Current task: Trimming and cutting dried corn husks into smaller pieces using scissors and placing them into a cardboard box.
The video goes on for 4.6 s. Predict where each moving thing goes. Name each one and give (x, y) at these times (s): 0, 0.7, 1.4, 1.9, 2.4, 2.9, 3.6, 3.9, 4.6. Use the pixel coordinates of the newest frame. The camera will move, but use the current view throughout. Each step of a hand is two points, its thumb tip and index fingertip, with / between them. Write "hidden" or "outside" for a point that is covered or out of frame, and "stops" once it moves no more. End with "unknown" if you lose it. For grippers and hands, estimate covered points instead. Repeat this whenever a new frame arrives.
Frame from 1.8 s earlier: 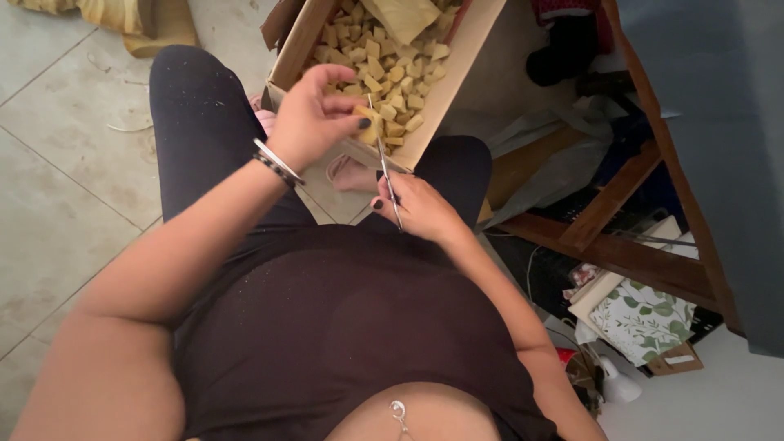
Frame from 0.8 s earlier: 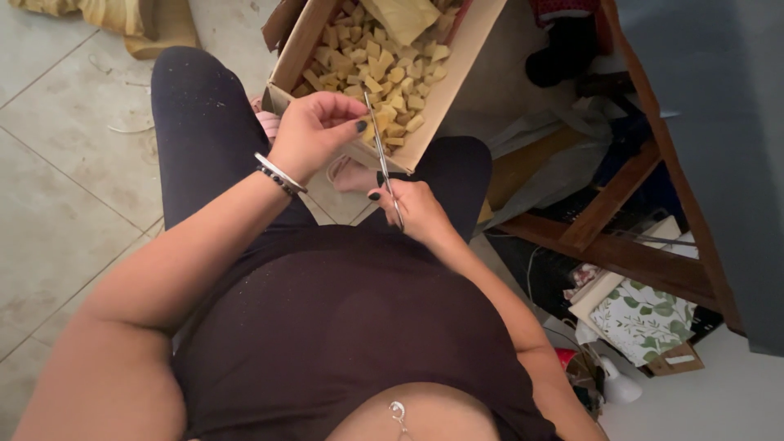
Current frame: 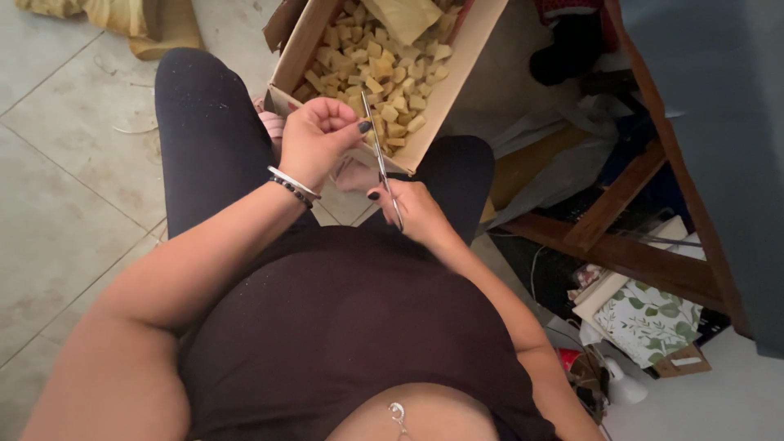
metal scissors: (381, 160) (493, 181) (466, 174) (469, 153) (475, 145) (506, 148) (468, 188) (442, 205) (436, 192)
large wrinkled yellow slab: (404, 15) outside (408, 65) (432, 131) (411, 123) (444, 130) (425, 153) (400, 178) (363, 185)
left hand: (366, 124)/(354, 117) (399, 23)/(419, 2) (373, 89)/(381, 61) (399, 160)/(410, 108) (411, 168)/(409, 108) (408, 158)/(391, 126) (426, 164)/(426, 105) (412, 180)/(416, 150) (400, 174)/(384, 154)
right hand: (372, 187)/(382, 211) (485, 198)/(456, 216) (437, 201)/(433, 206) (445, 171)/(436, 161) (448, 178)/(438, 164) (449, 172)/(461, 146) (433, 240)/(442, 208) (418, 255)/(449, 215) (419, 225)/(446, 227)

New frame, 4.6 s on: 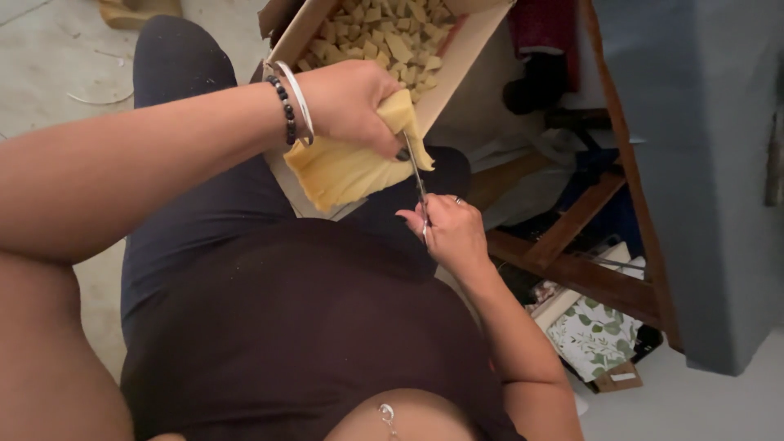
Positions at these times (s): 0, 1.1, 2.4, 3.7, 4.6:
metal scissors: (419, 184) (426, 173) (410, 167) (420, 177) (471, 167)
narrow yellow strip: hidden hidden (419, 164) (438, 170) (429, 153)
left hand: (392, 155)/(379, 133) (410, 133)/(399, 132) (394, 151)/(420, 141) (402, 152)/(421, 123) (424, 133)/(443, 123)
right hand: (399, 215)/(425, 220) (406, 211)/(431, 207) (401, 207)/(413, 213) (436, 224)/(400, 224) (438, 177)/(440, 175)

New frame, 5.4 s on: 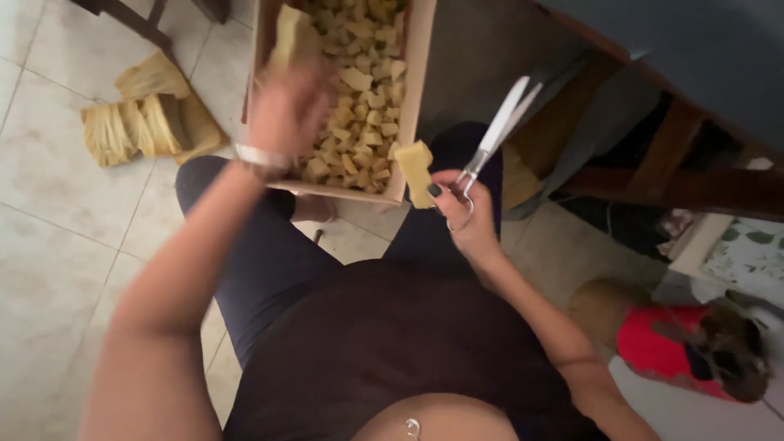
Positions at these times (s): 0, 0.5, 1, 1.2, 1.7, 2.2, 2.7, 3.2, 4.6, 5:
metal scissors: (479, 159) (385, 210) (357, 198) (363, 192) (371, 197) (364, 201) (364, 200) (366, 198) (383, 197) (457, 194)
large wrinkled yellow slab: (293, 43) (285, 75) (285, 75) (285, 75) (285, 75) (285, 75) (285, 75) (285, 75) (285, 75) (292, 36)
narrow yellow strip: (415, 173) (320, 175) (342, 180) (330, 178) (331, 183) (316, 186) (313, 182) (320, 181) (315, 160) hidden
left hand: (317, 92)/(331, 89) (321, 189)/(325, 179) (339, 186)/(338, 186) (328, 185)/(328, 175) (325, 189)/(330, 174) (305, 188)/(307, 172) (304, 189)/(303, 166) (316, 186)/(312, 160) (316, 166)/(309, 155) (295, 75)/(271, 22)
right hand: (435, 187)/(431, 183) (365, 229)/(373, 224) (346, 227)/(363, 237) (355, 221)/(372, 239) (364, 227)/(379, 233) (361, 243)/(376, 234) (360, 238)/(373, 240) (364, 234)/(377, 235) (383, 232)/(394, 239) (450, 220)/(441, 237)

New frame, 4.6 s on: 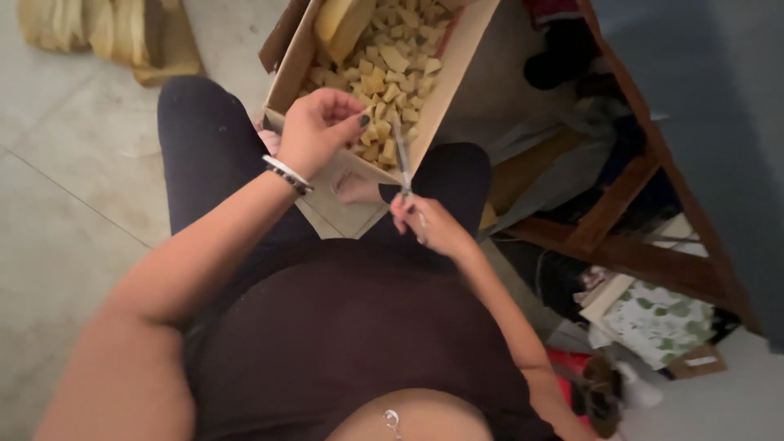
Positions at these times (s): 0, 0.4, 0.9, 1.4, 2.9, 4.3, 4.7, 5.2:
metal scissors: (405, 175) (474, 192) (474, 205) (434, 199) (413, 191) (485, 208) (451, 188) (407, 184)
large wrinkled yellow slab: (344, 26) outside (397, 47) (400, 152) (359, 194) (366, 38) stops
narrow yellow strip: hidden hidden hidden hidden hidden hidden (444, 63) (389, 156)
left hand: (367, 120)/(361, 108) (349, 34)/outside (397, 56)/(401, 7) (405, 172)/(411, 124) (397, 204)/(396, 155) (405, 82)/(408, 44) (419, 79)/(425, 65) (380, 182)/(381, 160)
right hand: (394, 207)/(403, 218) (466, 212)/(445, 228) (451, 233)/(449, 229) (407, 242)/(440, 208) (400, 227)/(423, 225) (474, 229)/(463, 246) (432, 219)/(438, 225) (389, 210)/(394, 224)

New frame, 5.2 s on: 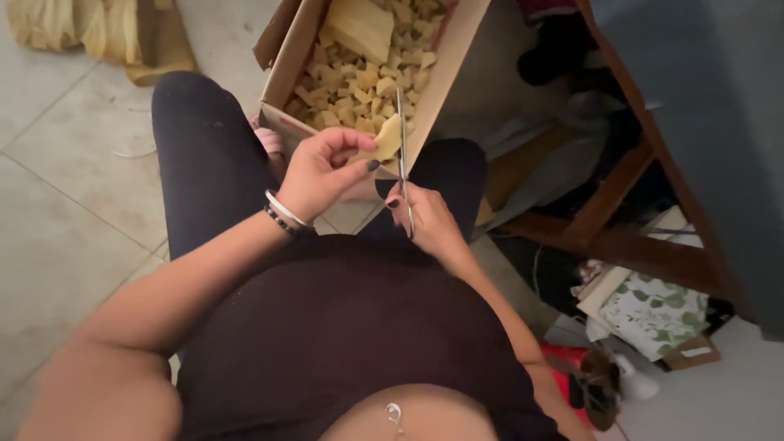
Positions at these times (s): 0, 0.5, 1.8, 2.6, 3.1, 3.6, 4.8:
metal scissors: (403, 169) (388, 171) (390, 168) (387, 169) (387, 169) (384, 171) (464, 180)
narrow yellow strip: (385, 140) (361, 140) (359, 126) (362, 123) (359, 127) (356, 120) hidden
left hand: (376, 166)/(376, 144) (341, 136)/(350, 123) (348, 119)/(338, 106) (351, 123)/(338, 106) (349, 124)/(333, 103) (342, 116)/(325, 105) (387, 33)/(353, 45)
right hand: (385, 194)/(390, 209) (375, 207)/(385, 208) (390, 197)/(388, 207) (377, 200)/(385, 209) (384, 204)/(384, 208) (379, 200)/(385, 217) (460, 204)/(432, 219)

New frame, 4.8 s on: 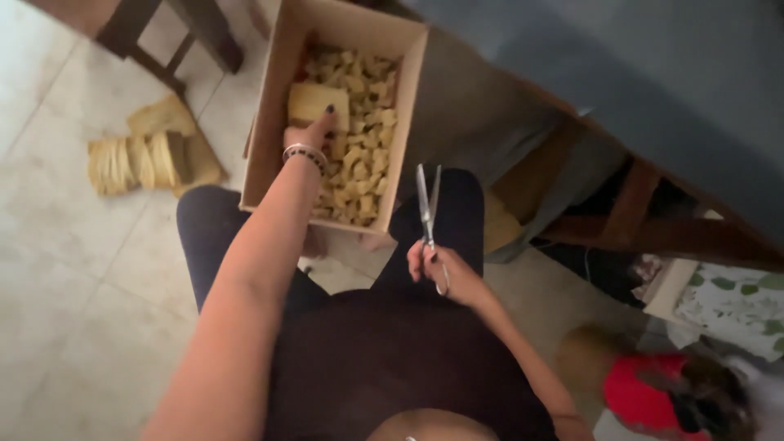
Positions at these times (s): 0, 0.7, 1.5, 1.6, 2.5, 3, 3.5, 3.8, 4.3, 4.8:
metal scissors: (429, 227) (353, 225) (344, 208) (342, 208) (396, 208) (435, 221) (375, 243) (360, 228) stops
large wrinkled yellow slab: (318, 107) (296, 157) (298, 175) (294, 173) (313, 103) (348, 86) stops
narrow yellow strip: hidden hidden hidden hidden (351, 193) (359, 202) (330, 205) (313, 217) stops
left hand: (338, 111)/(318, 127) (335, 189)/(311, 158) (333, 213)/(312, 178) (330, 208)/(310, 176) (331, 137)/(320, 126) (339, 174)/(357, 173) (312, 221)/(317, 192) (303, 225)/(310, 200) (307, 216)/(305, 203) (310, 216)/(309, 201)
right hand: (424, 254)/(412, 269) (327, 265)/(356, 236) (327, 258)/(351, 245) (328, 248)/(346, 250) (418, 212)/(390, 245) (437, 243)/(418, 264) (363, 277)/(374, 269) (354, 258)/(365, 264) (349, 255)/(367, 270) (353, 253)/(372, 270)

